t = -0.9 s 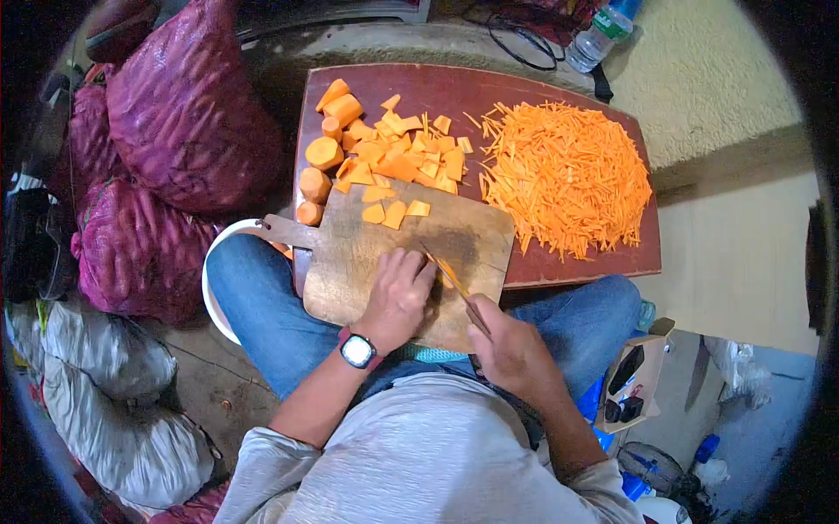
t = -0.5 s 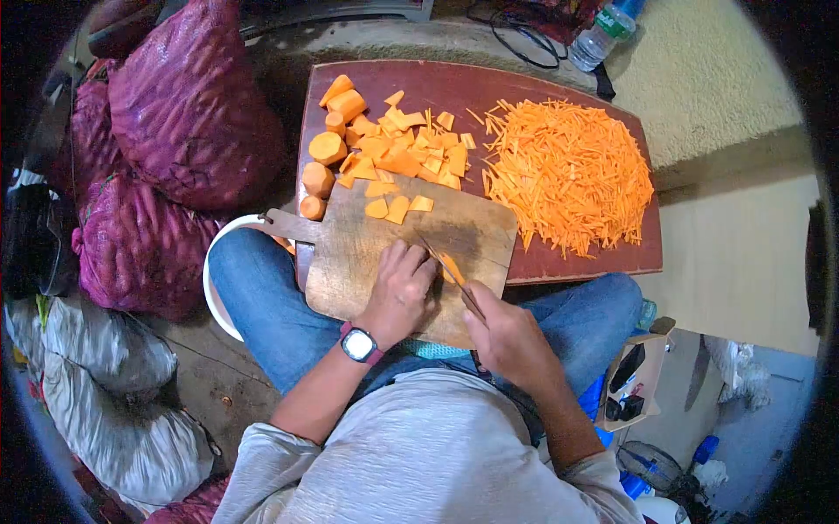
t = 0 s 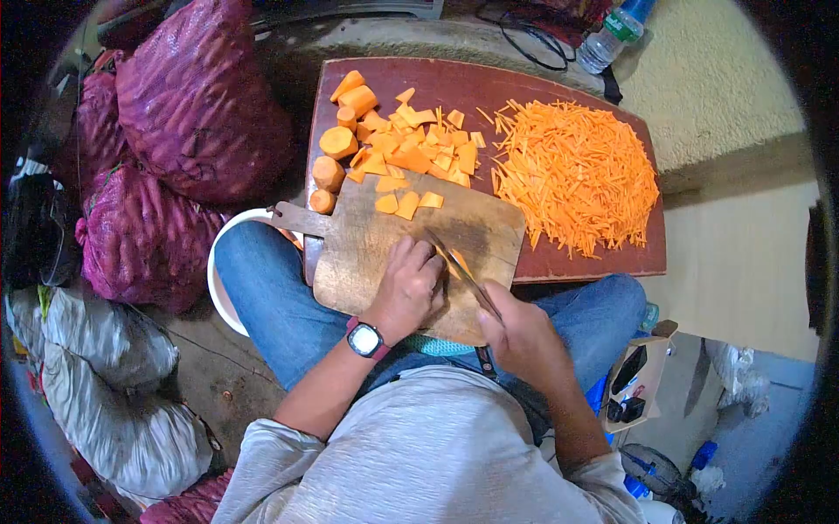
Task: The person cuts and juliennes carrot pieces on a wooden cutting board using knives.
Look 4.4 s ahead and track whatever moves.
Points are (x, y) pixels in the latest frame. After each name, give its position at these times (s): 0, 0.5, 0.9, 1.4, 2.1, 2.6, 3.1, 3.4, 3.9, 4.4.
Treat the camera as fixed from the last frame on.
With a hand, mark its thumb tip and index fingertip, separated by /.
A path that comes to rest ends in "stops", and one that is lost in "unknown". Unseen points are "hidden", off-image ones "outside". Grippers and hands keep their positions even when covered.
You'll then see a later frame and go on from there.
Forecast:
kitchen knife with dark patterned blade: (464, 275) (463, 278) (460, 275) (464, 281) (472, 280) (468, 290) (542, 242) (528, 250) (552, 248) (542, 237)
small bunch of thin carrot strips: (459, 261) (459, 261) (459, 261) (459, 261) (452, 255) (447, 251) (525, 187) hidden hidden hidden
left hand: (434, 283)/(439, 265) (436, 281)/(439, 262) (439, 276)/(437, 269) (437, 275)/(436, 268) (429, 261)/(427, 256) (400, 231)/(399, 224) (408, 238)/(418, 213) (433, 237)/(434, 219) (534, 196)/(550, 171) (468, 166)/(479, 152)
right hand: (484, 315)/(483, 292) (476, 315)/(477, 296) (473, 307)/(473, 285) (475, 314)/(478, 289) (485, 317)/(485, 292) (497, 322)/(493, 307) (552, 269)/(556, 248) (536, 294)/(543, 264) (550, 285)/(549, 254) (545, 280)/(554, 251)

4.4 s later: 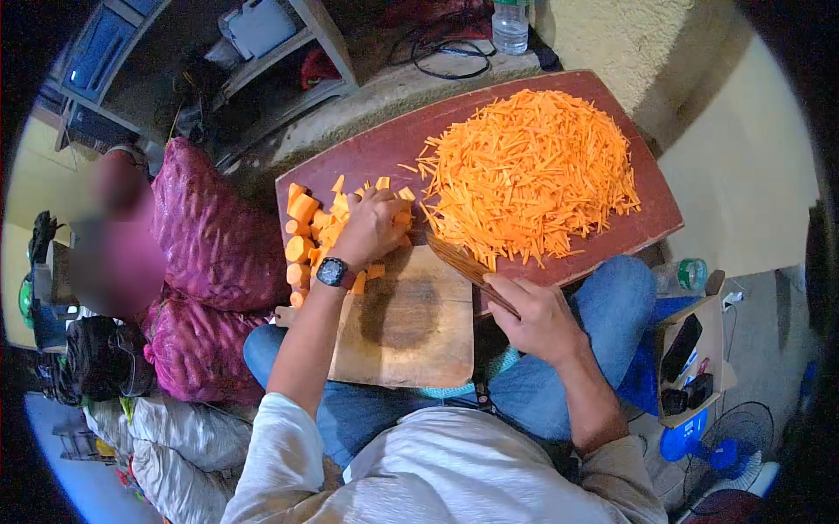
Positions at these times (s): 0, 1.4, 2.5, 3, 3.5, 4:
kitchen knife with dark patterned blade: (472, 269) (420, 334) (402, 329) stops
thin orange carrot slice: (402, 217) (404, 311) stops
left hand: (400, 226)/(405, 208) (404, 339)/(408, 319) (400, 339)/(402, 318) (400, 338)/(401, 319) (403, 340)/(403, 321) (412, 349)/(401, 324)
right hand: (492, 308)/(490, 277) (443, 371)/(446, 351) (422, 361)/(425, 347) (427, 365)/(427, 350) (420, 357)/(424, 348) (422, 360)/(425, 346)

